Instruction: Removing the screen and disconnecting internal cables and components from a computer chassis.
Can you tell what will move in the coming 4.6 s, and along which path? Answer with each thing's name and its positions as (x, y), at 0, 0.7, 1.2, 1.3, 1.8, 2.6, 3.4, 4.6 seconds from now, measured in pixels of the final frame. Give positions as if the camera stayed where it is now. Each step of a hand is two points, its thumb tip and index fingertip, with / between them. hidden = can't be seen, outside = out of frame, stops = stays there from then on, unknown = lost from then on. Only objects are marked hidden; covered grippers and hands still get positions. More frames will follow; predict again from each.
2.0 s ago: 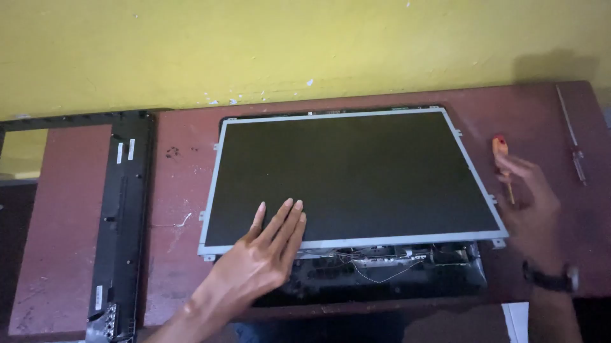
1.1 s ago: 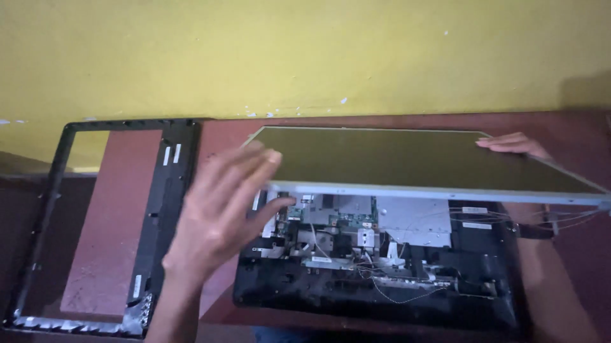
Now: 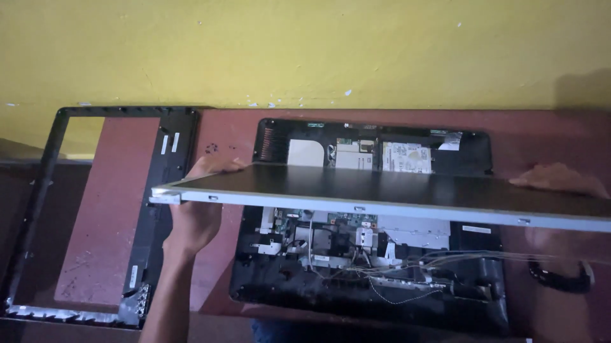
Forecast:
LCD screen panel: (377, 191) (397, 177) (394, 171) (428, 180) (435, 180) (435, 178) (440, 180) (406, 160)
bundle of thin coloured wires: (468, 258) (468, 258) (468, 258) (468, 258) outside outside outside (406, 239)
left hand: (226, 178)/(234, 168) (244, 201)/(210, 140) (488, 179)/(457, 154) (483, 176)/(444, 168) (473, 180)/(432, 179) (474, 182)/(432, 180) (477, 181)/(435, 180) (364, 119)/(335, 119)
right hand: (531, 232)/(546, 186) (523, 189)/(539, 175) (512, 187)/(522, 186) (514, 198)/(564, 162) outside outside outside (342, 187)/(309, 196)

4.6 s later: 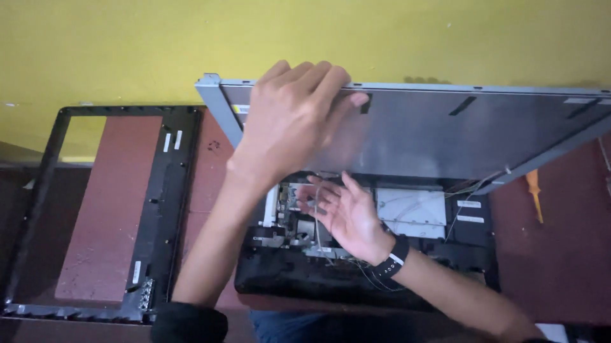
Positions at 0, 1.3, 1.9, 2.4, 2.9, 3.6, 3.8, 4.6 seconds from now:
LCD screen panel: (406, 131) (397, 133) (405, 141) (391, 147) (308, 107) outside outside (61, 217)
grey display cable with flat connector: (317, 224) (282, 268) stops
left hand: (367, 93)/(338, 94) (370, 96)/(339, 98) (400, 139)/(357, 107) (259, 168)/(238, 133) (190, 188)/(147, 161) outside outside (25, 288)/(31, 285)
right hand: (343, 171)/(310, 180) (345, 249)/(341, 229) (545, 162)/(574, 174) (537, 179)/(562, 184) (562, 49)/(573, 31) (365, 67)/(357, 19) (394, 69)/(386, 39) (437, 80)/(432, 59)

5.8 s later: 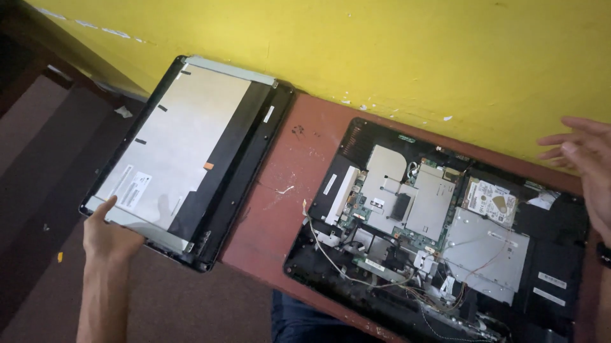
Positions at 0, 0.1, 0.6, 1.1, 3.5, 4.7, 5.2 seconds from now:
LCD screen panel: (186, 151) (188, 152) (203, 152) stops
black computer chassis: (441, 240) (441, 240) (441, 240) (441, 240) (433, 235) (429, 225) (430, 222)
left hand: (120, 200)/(128, 194) (116, 196)/(134, 193) (96, 196)/(104, 195) (212, 176)/(206, 146) outside (433, 336)/(438, 326) (435, 336)/(438, 325)
right hand: (565, 143)/(560, 119) (567, 140)/(563, 116) (574, 141)/(572, 120) (560, 198)/(557, 189) (474, 212)/(466, 191) (487, 190)/(446, 181) (500, 194)/(464, 185)

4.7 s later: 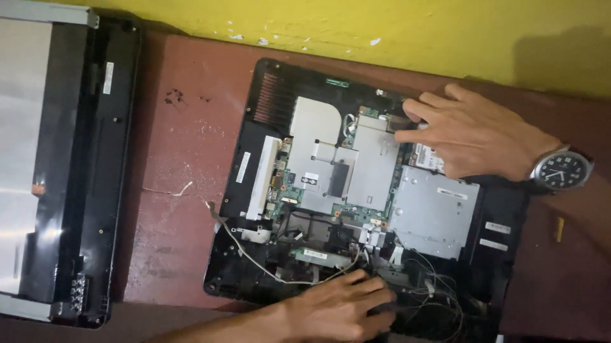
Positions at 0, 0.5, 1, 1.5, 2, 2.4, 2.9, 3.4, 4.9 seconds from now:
black computer chassis: (374, 200) (375, 196) (371, 194) (371, 193) (370, 192) (381, 207) (386, 211) stops
orange screwdriver: (560, 224) (560, 224) (560, 224) (560, 224) (560, 224) (560, 224) (560, 224) (560, 224) (544, 203)
bundle of thin coloured wires: (430, 291) (430, 291) (430, 291) (430, 291) (430, 291) (430, 291) (430, 291) (430, 291) (388, 321)
left hand: (385, 336)/(389, 316) (387, 340)/(390, 319) (387, 338)/(390, 316) (387, 336)/(390, 315) outside/(399, 329) (389, 334)/(386, 327) (391, 339)/(382, 338) (380, 340)/(377, 335) outside
right hand: (438, 143)/(391, 134) (453, 145)/(412, 137) (439, 138)/(400, 133) (436, 138)/(403, 134) (427, 138)/(417, 120) (439, 136)/(446, 99) (549, 175)/(575, 161) (579, 228)/(600, 212) (558, 196)/(579, 165)

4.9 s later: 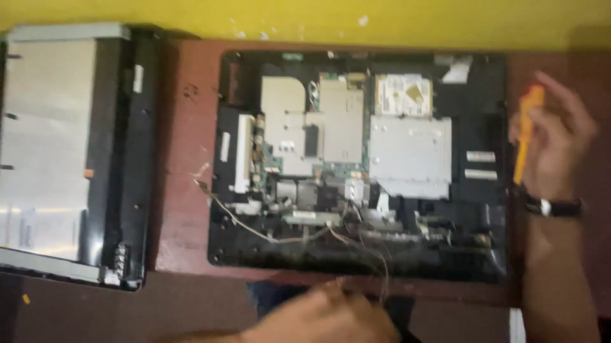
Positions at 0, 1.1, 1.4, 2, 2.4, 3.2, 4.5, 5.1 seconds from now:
orange screwdriver: (526, 129) (522, 166) stops
bundle of thin coloured wires: (377, 262) (355, 233) (346, 225) (344, 229) (355, 228) (343, 242) (346, 273) (336, 269)
left hand: outside (309, 222)/(327, 221) (310, 217)/(322, 214) (317, 221)/(323, 219) (322, 224)/(325, 218) (290, 257)/(293, 252) (326, 315)/(337, 300) (322, 290)/(329, 282)
right hand: (528, 113)/(539, 77) (332, 228)/(345, 232) (333, 225)/(342, 231) (330, 232)/(340, 235) (339, 229)/(340, 230) (354, 256)/(348, 251) (348, 279)/(329, 270) (334, 280)/(319, 270)

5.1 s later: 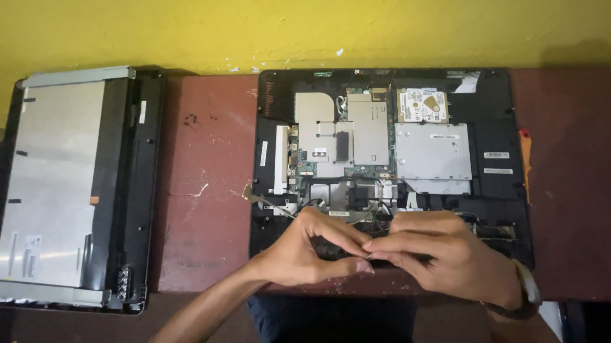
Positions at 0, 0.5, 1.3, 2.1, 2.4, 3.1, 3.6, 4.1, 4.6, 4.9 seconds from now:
bundle of thin coloured wires: (368, 257) (369, 267) (366, 241) (369, 243) (374, 246) (392, 246) (394, 216) (396, 235) (368, 230) (386, 225)
left hand: (368, 266)/(376, 256) (362, 272)/(373, 268) (362, 246)/(350, 252) (361, 241)/(354, 237) (371, 253)/(379, 228) (386, 254)/(387, 251) (362, 233)/(368, 237) (393, 254)/(398, 248) (373, 216)/(375, 207) (377, 249)/(386, 242)
right hand: (378, 257)/(365, 248) (380, 263)/(377, 261) (374, 247)/(379, 244) (380, 251)/(384, 246) (387, 250)/(392, 245) (406, 252)/(402, 239) (404, 222)/(392, 196) (409, 230)/(405, 219) (388, 250)/(377, 238) (409, 211)/(391, 201)

